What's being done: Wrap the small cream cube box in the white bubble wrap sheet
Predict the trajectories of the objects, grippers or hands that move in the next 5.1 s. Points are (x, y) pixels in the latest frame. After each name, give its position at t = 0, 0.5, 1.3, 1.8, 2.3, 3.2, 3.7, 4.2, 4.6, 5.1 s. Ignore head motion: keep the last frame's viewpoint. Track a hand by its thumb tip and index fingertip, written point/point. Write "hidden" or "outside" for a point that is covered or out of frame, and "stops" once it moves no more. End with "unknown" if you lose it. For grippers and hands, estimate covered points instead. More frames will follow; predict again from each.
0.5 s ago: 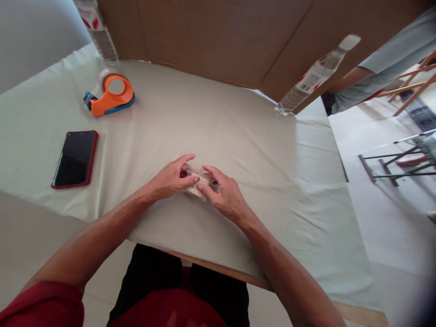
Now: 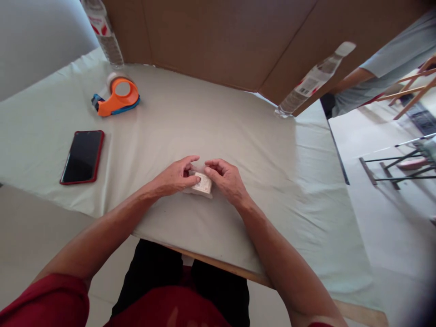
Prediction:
small cream cube box: (202, 184) (199, 185) (200, 184) (198, 184) (205, 178) stops
left hand: (200, 179)/(199, 159) (201, 178)/(202, 177) (193, 178)/(200, 175) (193, 177)/(200, 175) (194, 173)/(199, 158) (185, 190)/(181, 168) (155, 220)/(161, 200) (199, 170)/(202, 143) (200, 178)/(210, 154) (201, 178)/(212, 156)
right hand: (206, 168)/(204, 167) (203, 173)/(198, 177) (207, 185)/(208, 167) (197, 193)/(200, 175) (202, 187)/(207, 162) (259, 189)/(266, 179) unknown

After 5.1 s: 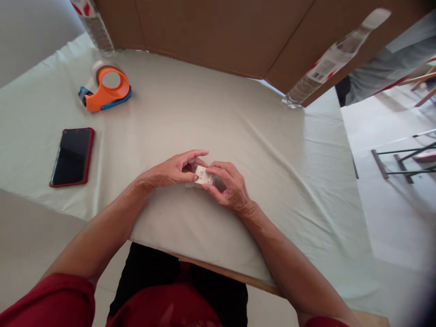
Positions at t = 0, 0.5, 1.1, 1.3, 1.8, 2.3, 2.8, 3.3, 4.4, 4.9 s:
small cream cube box: (204, 176) (204, 177) (203, 176) (201, 178) (197, 195) (198, 191) (199, 182) (199, 177) stops
white bubble wrap sheet: (203, 178) (203, 179) (203, 174) (204, 172) (203, 176) (202, 172) (207, 164) (203, 154) (199, 173) (199, 173)
left hand: (197, 179)/(209, 154) (196, 174)/(204, 152) (199, 182)/(208, 149) (198, 181)/(207, 143) (198, 164)/(198, 168) (196, 154)/(195, 161) (201, 162)/(188, 158) (174, 145)/(171, 146) (182, 165)/(188, 156) (190, 190)/(192, 155)
right hand: (203, 184)/(204, 171) (210, 177)/(211, 167) (209, 162)/(206, 165) (213, 151)/(210, 156) (227, 122)/(222, 132) (206, 162)/(210, 167) (219, 152)/(216, 157) (230, 148)/(229, 152) (216, 201)/(208, 190) (210, 187)/(208, 172)

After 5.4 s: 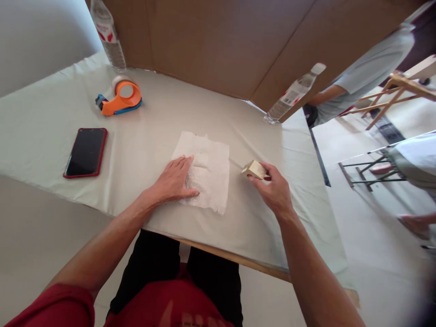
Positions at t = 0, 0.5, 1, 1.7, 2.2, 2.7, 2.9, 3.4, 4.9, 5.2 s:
small cream cube box: (255, 171) (257, 179) (257, 179) (257, 179) (257, 179) (256, 179) (253, 173) (202, 170) (201, 167) (202, 167)
white bubble wrap sheet: (202, 172) (202, 172) (202, 172) (202, 172) (202, 172) (202, 172) (202, 172) (202, 172) (203, 156) (203, 154)
left hand: (196, 192)/(193, 158) (198, 190)/(194, 158) (196, 186)/(188, 157) (200, 164)/(200, 150) (203, 168)/(201, 151) (188, 154)/(194, 148) (192, 161)/(196, 156) (192, 163)/(196, 157) (194, 166)/(196, 158) (200, 168)/(193, 169)
right hand: (247, 176)/(254, 164) (214, 176)/(212, 161) (199, 175)/(204, 160) (205, 170)/(207, 158) (205, 170)/(207, 159) (250, 180)/(257, 166) (243, 177)/(249, 166) (201, 179)/(199, 158) (206, 165)/(208, 169) (205, 165)/(206, 169)

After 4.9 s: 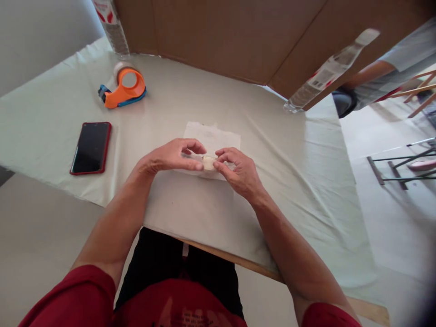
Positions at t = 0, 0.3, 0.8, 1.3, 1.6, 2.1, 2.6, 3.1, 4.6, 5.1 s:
small cream cube box: (210, 164) (211, 164) (212, 167) (208, 169) (207, 165) hidden hidden hidden (218, 169) (217, 168)
white bubble wrap sheet: (212, 152) (212, 149) (210, 168) (207, 167) (202, 165) (211, 150) (199, 160) (202, 165) (223, 158) (224, 158)
left hand: (203, 165)/(204, 155) (209, 166)/(201, 166) (209, 163)/(205, 162) (208, 162)/(210, 157) (197, 159)/(203, 153) (192, 156)/(187, 150) (190, 158)/(184, 157) (203, 156)/(199, 156) (208, 166)/(211, 170) (208, 166)/(212, 169)
right hand: (216, 163)/(217, 167) (214, 162)/(216, 166) (217, 158)/(219, 162) (211, 167)/(209, 168) (207, 171)/(208, 167) (216, 169)/(203, 163) (214, 169)/(202, 163) (211, 167)/(205, 158) (231, 170)/(242, 157) (233, 169)/(242, 159)

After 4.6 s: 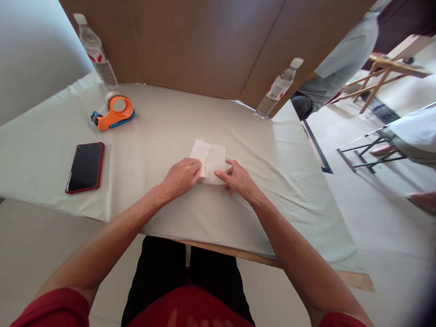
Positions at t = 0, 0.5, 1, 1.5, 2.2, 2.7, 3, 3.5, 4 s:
white bubble wrap sheet: (208, 163) (209, 162) (209, 163) (208, 162) (201, 155) stops
left hand: (196, 170)/(199, 174) (196, 170)/(200, 172) (196, 169)/(200, 170) (197, 169)/(199, 171) (196, 171)/(203, 164) (200, 172)/(198, 158) (199, 172)/(198, 156) (199, 172)/(200, 164) (200, 171)/(205, 166)
right hand: (216, 171)/(225, 160) (217, 170)/(225, 162) (218, 169)/(221, 173) (208, 170)/(211, 169) (203, 164)/(202, 160) (207, 172)/(200, 156) (209, 163)/(209, 155) (209, 162)/(201, 160) (210, 149)/(211, 147)

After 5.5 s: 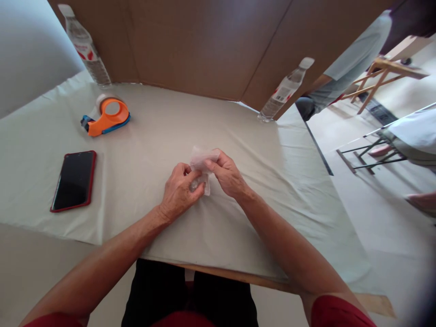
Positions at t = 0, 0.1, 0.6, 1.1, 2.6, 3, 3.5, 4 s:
small cream cube box: (200, 184) (200, 184) (201, 187) (199, 190) (204, 186) (205, 189) (205, 190) (206, 192)
white bubble wrap sheet: (202, 168) (203, 169) (203, 186) (199, 189) (204, 180) (204, 182) stops
left hand: (200, 182)/(200, 175) (199, 182)/(197, 175) (202, 184)/(197, 173) (193, 193)/(199, 179) (201, 186)/(195, 178) (202, 192)/(198, 183) (201, 196)/(200, 179) (199, 198)/(200, 185)
right hand: (204, 159)/(205, 160) (206, 163)/(206, 163) (205, 187)/(205, 188) (204, 195)/(198, 190) (207, 184)/(213, 162) (205, 191)/(208, 169) (216, 179)/(212, 173) (215, 178)/(211, 179)

